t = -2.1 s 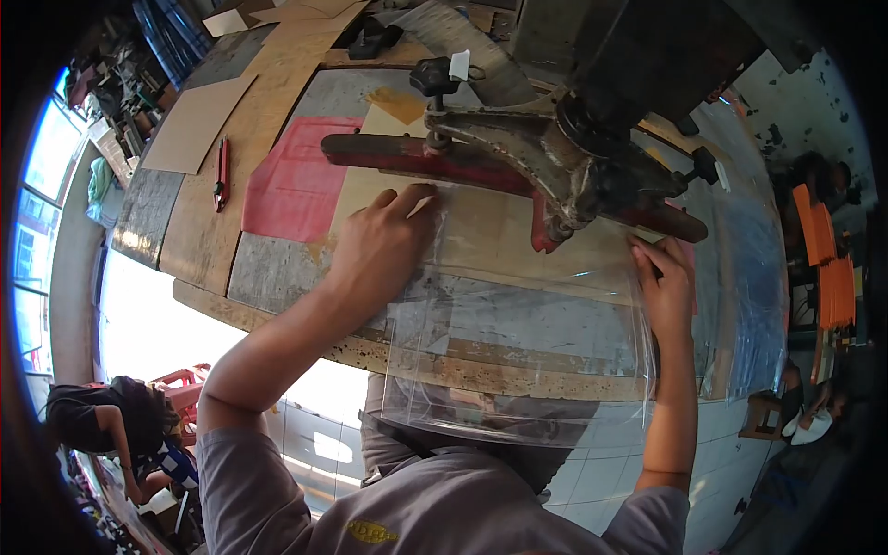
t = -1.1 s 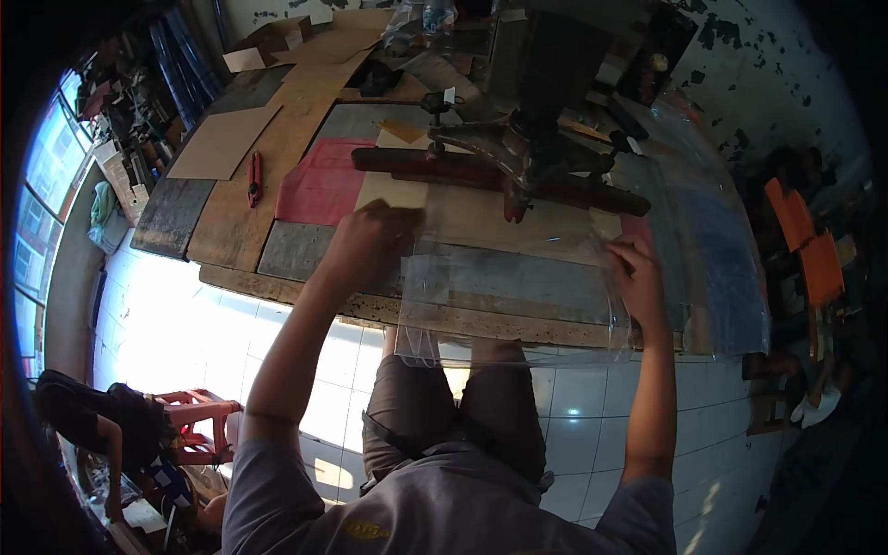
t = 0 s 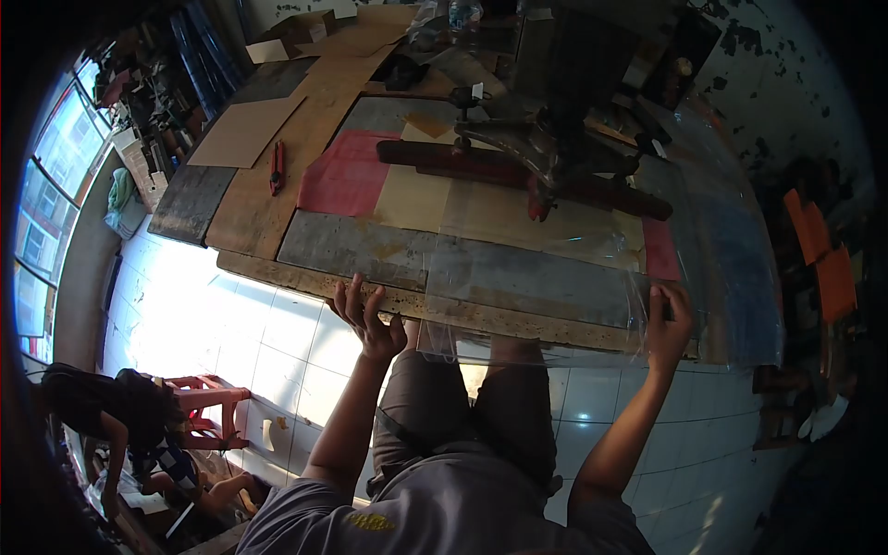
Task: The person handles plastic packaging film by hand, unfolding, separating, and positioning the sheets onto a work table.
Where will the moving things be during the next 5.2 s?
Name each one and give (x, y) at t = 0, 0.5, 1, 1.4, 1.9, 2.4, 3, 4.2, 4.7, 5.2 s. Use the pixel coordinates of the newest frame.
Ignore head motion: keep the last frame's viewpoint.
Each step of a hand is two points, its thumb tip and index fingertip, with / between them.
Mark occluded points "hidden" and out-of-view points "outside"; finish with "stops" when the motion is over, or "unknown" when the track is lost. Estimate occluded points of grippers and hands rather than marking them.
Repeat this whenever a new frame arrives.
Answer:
clear plastic bag: (536, 277) (534, 278) (534, 279) (533, 279) (534, 279) (534, 279) (535, 280) (537, 277) (538, 274) (513, 279)
right hand: (657, 290)/(657, 286) (655, 290)/(657, 286) (656, 290)/(657, 286) (655, 294)/(658, 293) (656, 294)/(658, 295) (656, 294)/(658, 295) (657, 293)/(657, 295) (654, 294)/(657, 296) (630, 225)/(629, 244) (616, 241)/(618, 245)

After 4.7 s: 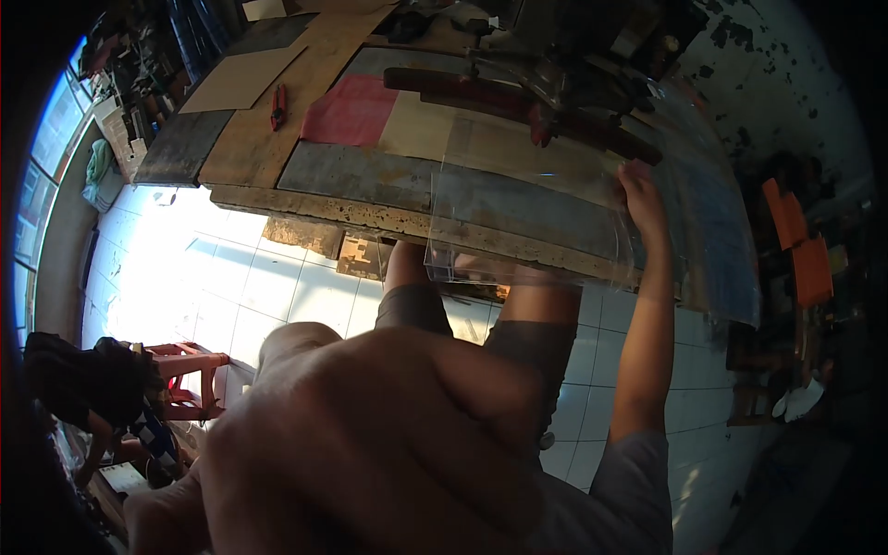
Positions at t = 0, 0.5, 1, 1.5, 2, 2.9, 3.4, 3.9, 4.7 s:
clear plastic bag: (531, 211) (507, 214) (548, 236) (554, 234) (544, 238) (542, 244) (539, 248) (549, 241) (554, 244)
left hand: (157, 520)/outside outside (474, 238)/(505, 174) (484, 158)/(487, 163) (477, 156)/(477, 150) (478, 163)/(477, 140) (478, 164)/(476, 137) (468, 154)/(481, 141) (494, 192)/(490, 162)
right hand: (619, 168)/(617, 187) (606, 182)/(607, 188) (671, 236)/(668, 234) (667, 233)/(665, 229) (652, 237)/(649, 229) (646, 227)/(648, 217) (643, 230)/(649, 219) (661, 236)/(662, 230) (668, 241)/(665, 233)

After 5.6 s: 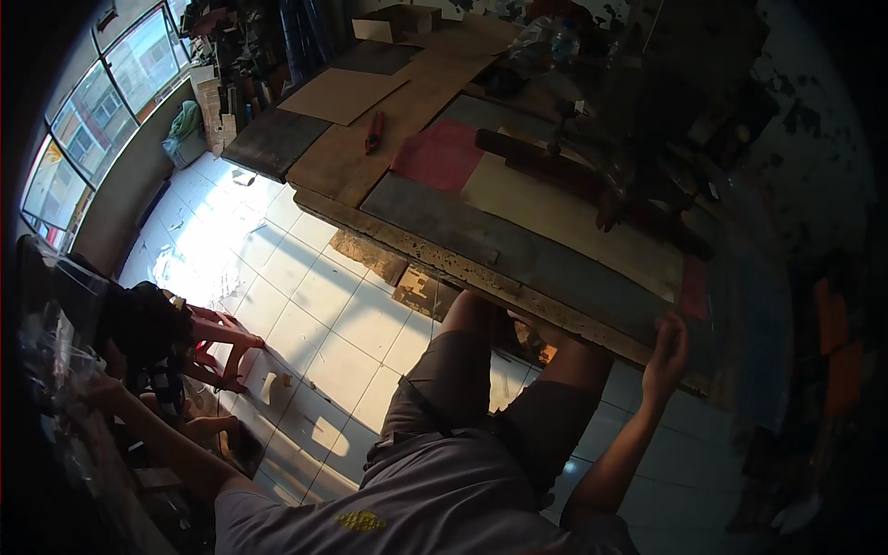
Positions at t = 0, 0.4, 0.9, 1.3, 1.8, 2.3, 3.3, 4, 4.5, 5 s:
clear plastic bag: (67, 333) (99, 373) (99, 373) (99, 373) hidden hidden hidden hidden hidden hidden
clear plastic bag: hidden hidden hidden hidden hidden hidden (763, 340) (617, 382) (542, 291) (556, 286)
left hand: (78, 377)/(78, 364) (243, 278)/(216, 262) (435, 270)/(410, 236) (434, 266)/(410, 235) (435, 270)/(411, 236) (431, 269)/(409, 236) (428, 271)/(409, 238) (568, 328)/(591, 292) (479, 242)/(488, 214) (470, 233)/(472, 205)
right hand: (669, 325)/(667, 315) (664, 328)/(664, 319) (657, 326)/(660, 320) (661, 328)/(660, 324) (662, 327)/(662, 320) (731, 341)/(740, 335) (812, 334)/(810, 331) (653, 309)/(663, 301) (639, 333)/(636, 316) (670, 307)/(673, 289)

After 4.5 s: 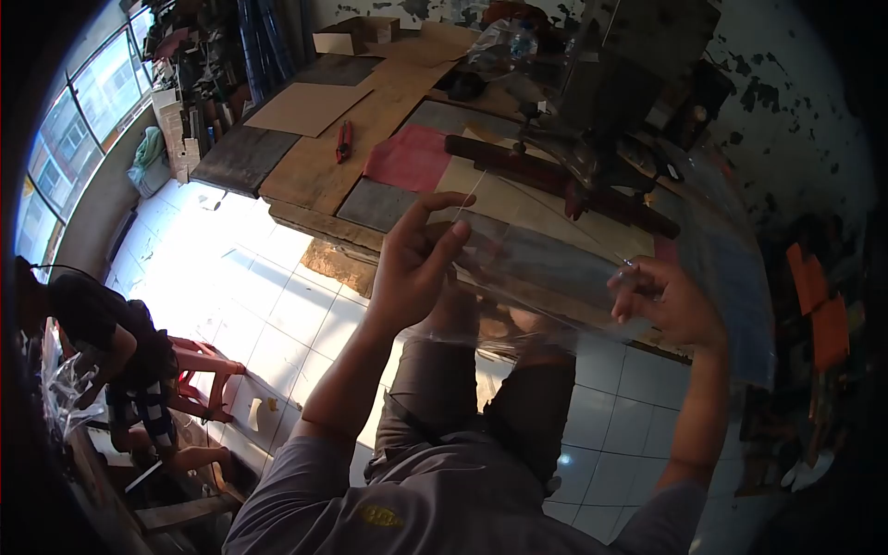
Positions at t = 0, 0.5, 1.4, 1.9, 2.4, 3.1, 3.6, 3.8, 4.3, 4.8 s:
clear plastic bag: (527, 271) (540, 263) (582, 277) (593, 283) (604, 266) (600, 293) (613, 341) (600, 333) (610, 343) (607, 341)
left hand: (466, 228)/(471, 203) (456, 222)/(454, 197) (503, 223)/(492, 216) (471, 223)/(515, 224) (492, 246)/(497, 193) (523, 249)/(511, 203) (595, 307)/(602, 303) (594, 306)/(600, 304) (597, 313)/(606, 311) (594, 314)/(612, 318)
right hand: (621, 300)/(616, 286) (647, 271)/(647, 254) (678, 264)/(683, 260) (675, 288)/(682, 279) (694, 296)/(700, 291) (661, 329)/(672, 313) (615, 365)/(612, 303) (606, 375)/(605, 311) (602, 367)/(605, 307) (619, 339)/(614, 319)

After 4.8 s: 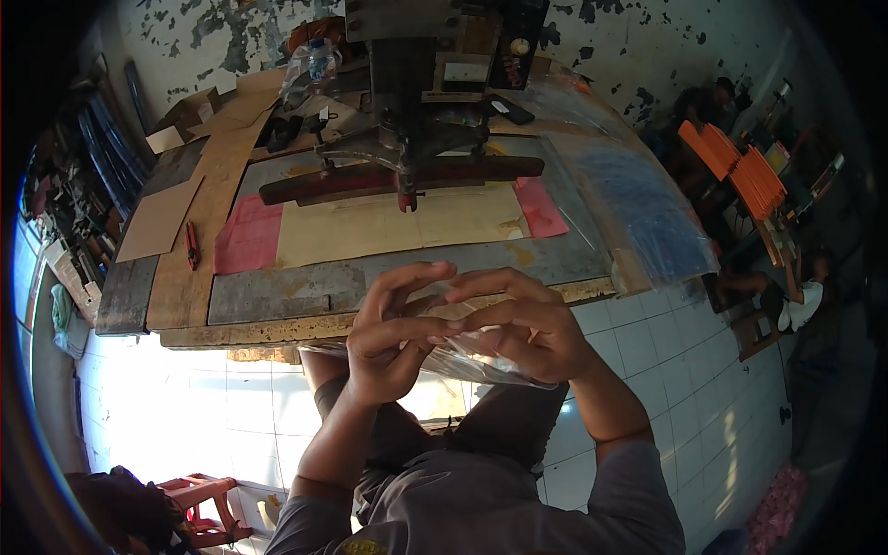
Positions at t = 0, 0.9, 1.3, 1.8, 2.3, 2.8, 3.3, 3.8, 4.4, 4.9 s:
clear plastic bag: (465, 352) (464, 341) (409, 314) (412, 299) (496, 312) (520, 331) (518, 323) (508, 341) (511, 343) (497, 346)
left hand: (442, 327)/(457, 327) (458, 320)/(470, 320) (284, 258)/(296, 244) (284, 240)/(291, 224) (371, 276)/(327, 232) (440, 298)/(433, 275) (430, 279)/(429, 275) (420, 282)/(406, 318) (402, 290)/(411, 313) (422, 332)/(398, 339)
right hand: (479, 343)/(460, 328) (497, 306)/(489, 302) (681, 215)/(680, 204) (538, 297)/(544, 283) (629, 294)/(631, 284) (664, 286)/(666, 279) (661, 267)/(664, 273) (652, 273)/(647, 279) (634, 296)/(632, 295) (634, 292)/(633, 291)

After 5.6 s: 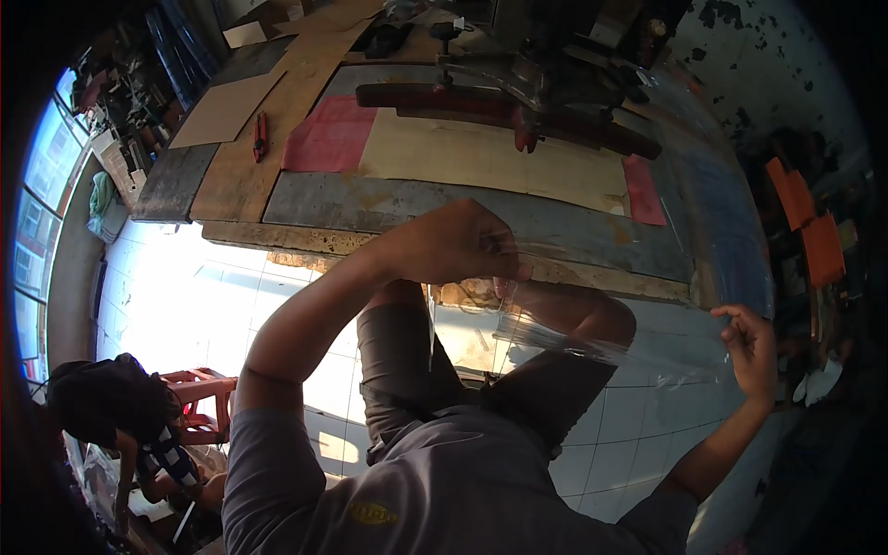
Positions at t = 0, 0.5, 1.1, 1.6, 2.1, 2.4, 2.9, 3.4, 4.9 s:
clear plastic bag: (597, 326) (595, 332) (568, 345) (532, 350) (493, 350) (493, 341) (490, 355) (504, 355) (554, 345)
left hand: (527, 275)/(508, 277) (526, 264)/(526, 285) (498, 270)/(538, 316) (522, 281)/(571, 300) (461, 285)/(498, 291) (494, 281)/(544, 291) (506, 304)/(520, 315) (537, 281)/(535, 315) (528, 338)/(539, 280)
right hand: (724, 329)/(717, 317) (722, 334)/(714, 321) (681, 358)/(688, 351) (572, 386)/(604, 356) (541, 359)/(563, 336) (526, 359)/(556, 340) (557, 349)/(564, 347) (569, 356)/(573, 358) (605, 319)/(607, 302)

